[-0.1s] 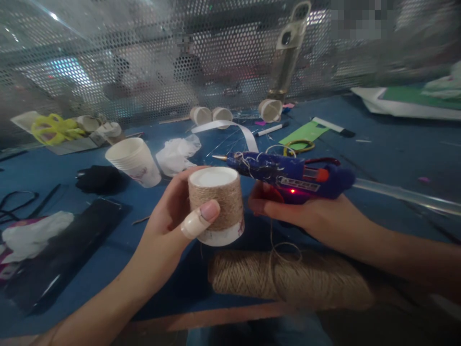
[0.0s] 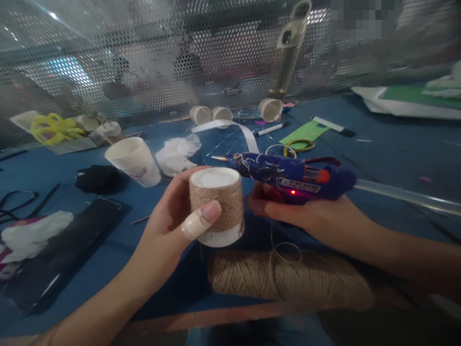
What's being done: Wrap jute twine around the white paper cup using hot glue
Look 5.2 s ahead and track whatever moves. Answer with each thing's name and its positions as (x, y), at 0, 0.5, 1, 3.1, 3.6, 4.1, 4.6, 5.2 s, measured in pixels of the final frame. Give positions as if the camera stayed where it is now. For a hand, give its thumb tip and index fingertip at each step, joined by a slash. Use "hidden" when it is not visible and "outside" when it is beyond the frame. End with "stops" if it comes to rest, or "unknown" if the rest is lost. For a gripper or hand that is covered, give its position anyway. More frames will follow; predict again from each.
twine-wrapped paper cup: (218, 206) (217, 207) (217, 208) (216, 211) (214, 206) (214, 201) (222, 203) (207, 193)
blue hot glue gun: (291, 177) (290, 178) (289, 180) (286, 183) (293, 178) (295, 174) (299, 173) (306, 175)
left hand: (214, 196)/(213, 175) (214, 198)/(216, 174) (214, 197)/(216, 175) (212, 201)/(219, 178) (205, 188)/(214, 176) (204, 182)/(212, 169) (211, 189)/(221, 174) (201, 174)/(209, 167)
right hand: (241, 212)/(256, 204) (240, 211)/(253, 200) (245, 213)/(252, 206) (238, 211)/(245, 210) (239, 201)/(257, 198) (237, 205)/(260, 199) (250, 194)/(260, 199) (243, 202)/(262, 210)

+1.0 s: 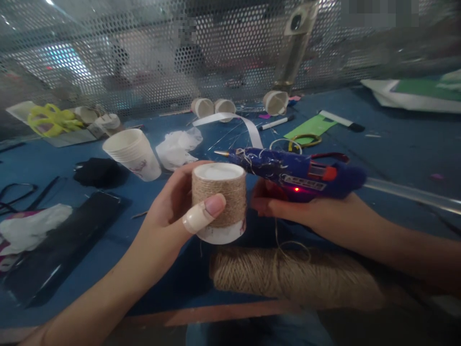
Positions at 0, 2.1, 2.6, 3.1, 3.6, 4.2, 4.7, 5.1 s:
twine-wrapped paper cup: (220, 203) (219, 206) (217, 200) (216, 195) (225, 197) (209, 187) (193, 179) (187, 183)
blue hot glue gun: (297, 174) (294, 178) (302, 172) (306, 167) (309, 166) (319, 168) (337, 207) (332, 227)
left hand: (217, 191)/(219, 168) (214, 195)/(222, 171) (208, 181)/(217, 169) (207, 175)/(215, 162) (214, 182)/(224, 168) (203, 167)/(211, 160) (178, 149)/(194, 151) (166, 158)/(187, 154)
right hand: (249, 208)/(256, 201) (241, 207)/(248, 206) (243, 196)/(262, 193) (241, 200)/(265, 194) (255, 188)/(265, 194) (248, 197)/(268, 206) (266, 208)/(295, 216) (281, 230)/(305, 226)

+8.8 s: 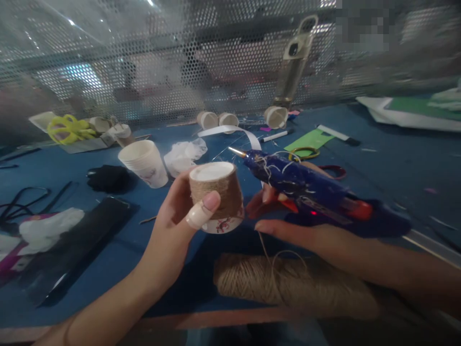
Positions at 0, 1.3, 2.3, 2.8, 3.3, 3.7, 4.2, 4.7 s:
twine-wrapped paper cup: (217, 197) (212, 197) (228, 204) (231, 207) (232, 208) (230, 209) (228, 205) (225, 205)
blue hot glue gun: (317, 192) (349, 186) (322, 181) (323, 184) (318, 190) (319, 191) (320, 197) (323, 207)
left hand: (210, 187)/(213, 171) (221, 190)/(206, 172) (227, 192)/(223, 176) (221, 195)/(225, 176) (225, 199)/(228, 177) (226, 193)/(226, 179) (218, 188)/(230, 179) (221, 189)/(231, 181)
right hand: (256, 232)/(268, 199) (265, 204)/(272, 201) (259, 197)/(268, 198) (258, 203)/(273, 196) (258, 204)/(272, 195) (257, 209)/(269, 206) (258, 218)/(274, 207) (263, 221)/(279, 207)

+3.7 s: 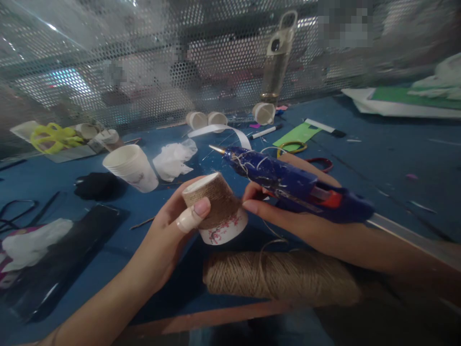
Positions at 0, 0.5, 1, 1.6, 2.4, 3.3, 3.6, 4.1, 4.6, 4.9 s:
twine-wrapped paper cup: (215, 209) (212, 205) (209, 205) (178, 194) (170, 196) (172, 193) (173, 194) (175, 194) stops
blue hot glue gun: (295, 185) (297, 191) (299, 201) (314, 227) (313, 228) (311, 228) stops
left hand: (208, 194)/(212, 179) (199, 189)/(213, 179) (202, 190)/(215, 180) (151, 174)/(175, 166) (147, 181)/(161, 151) (158, 181)/(164, 157) (158, 177)/(170, 162) (161, 177)/(166, 162) (166, 175)/(175, 173) (163, 177)/(170, 163)
right hand: (240, 207)/(250, 203) (241, 216)/(255, 204) (245, 219)/(259, 204) (270, 227)/(288, 233) (277, 223)/(296, 228) stops

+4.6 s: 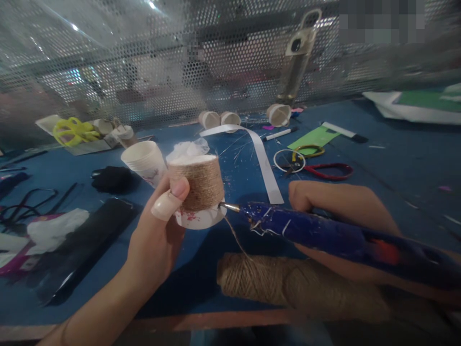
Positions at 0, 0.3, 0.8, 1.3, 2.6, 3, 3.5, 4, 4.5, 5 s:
left hand: (189, 172)/(194, 170) (186, 174)/(189, 160) (189, 173)/(192, 157) (187, 172)/(190, 166) (188, 168)/(195, 164) (179, 171)/(192, 167) (183, 166)/(194, 169) (177, 167)/(196, 168) (177, 164)/(193, 166) (192, 171)/(195, 165)
right hand: (299, 226)/(318, 235) (297, 229)/(317, 233) (288, 222)/(314, 232) (289, 224)/(315, 235) (294, 227)/(317, 237) (302, 238)/(318, 237) (299, 243)/(316, 240) (305, 243)/(317, 240) (297, 231)/(316, 236) (285, 230)/(299, 232)

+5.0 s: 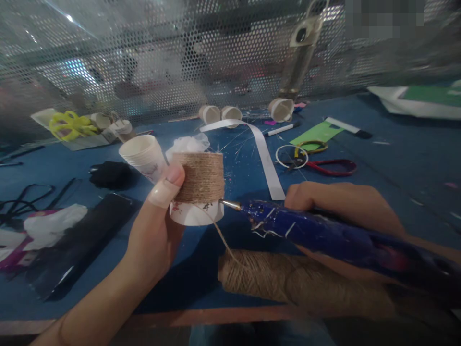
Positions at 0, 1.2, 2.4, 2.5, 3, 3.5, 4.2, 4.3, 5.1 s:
twine-wrapped paper cup: (197, 188) (207, 185) (220, 192) (224, 194) (230, 193) (228, 197) (231, 201) (232, 202) (237, 208)
blue hot glue gun: (340, 237) (335, 212) (327, 212) (325, 212) (323, 207) (321, 195) (323, 197) (321, 197) (317, 203)
left hand: (193, 164)/(195, 158) (197, 162)/(204, 156) (227, 189)/(212, 166) (232, 190)/(214, 165) (241, 196)/(221, 166) (226, 191)/(218, 168) (227, 193)/(222, 172) (227, 194)/(224, 172) (240, 203)/(235, 176)
right hand: (289, 226)/(303, 228) (286, 215)/(291, 202) (260, 254)/(267, 209) (261, 244)/(273, 208) (264, 220)/(272, 201) (266, 202)/(279, 195) (266, 203)/(281, 193) (265, 203)/(279, 194) (266, 212)/(282, 198)

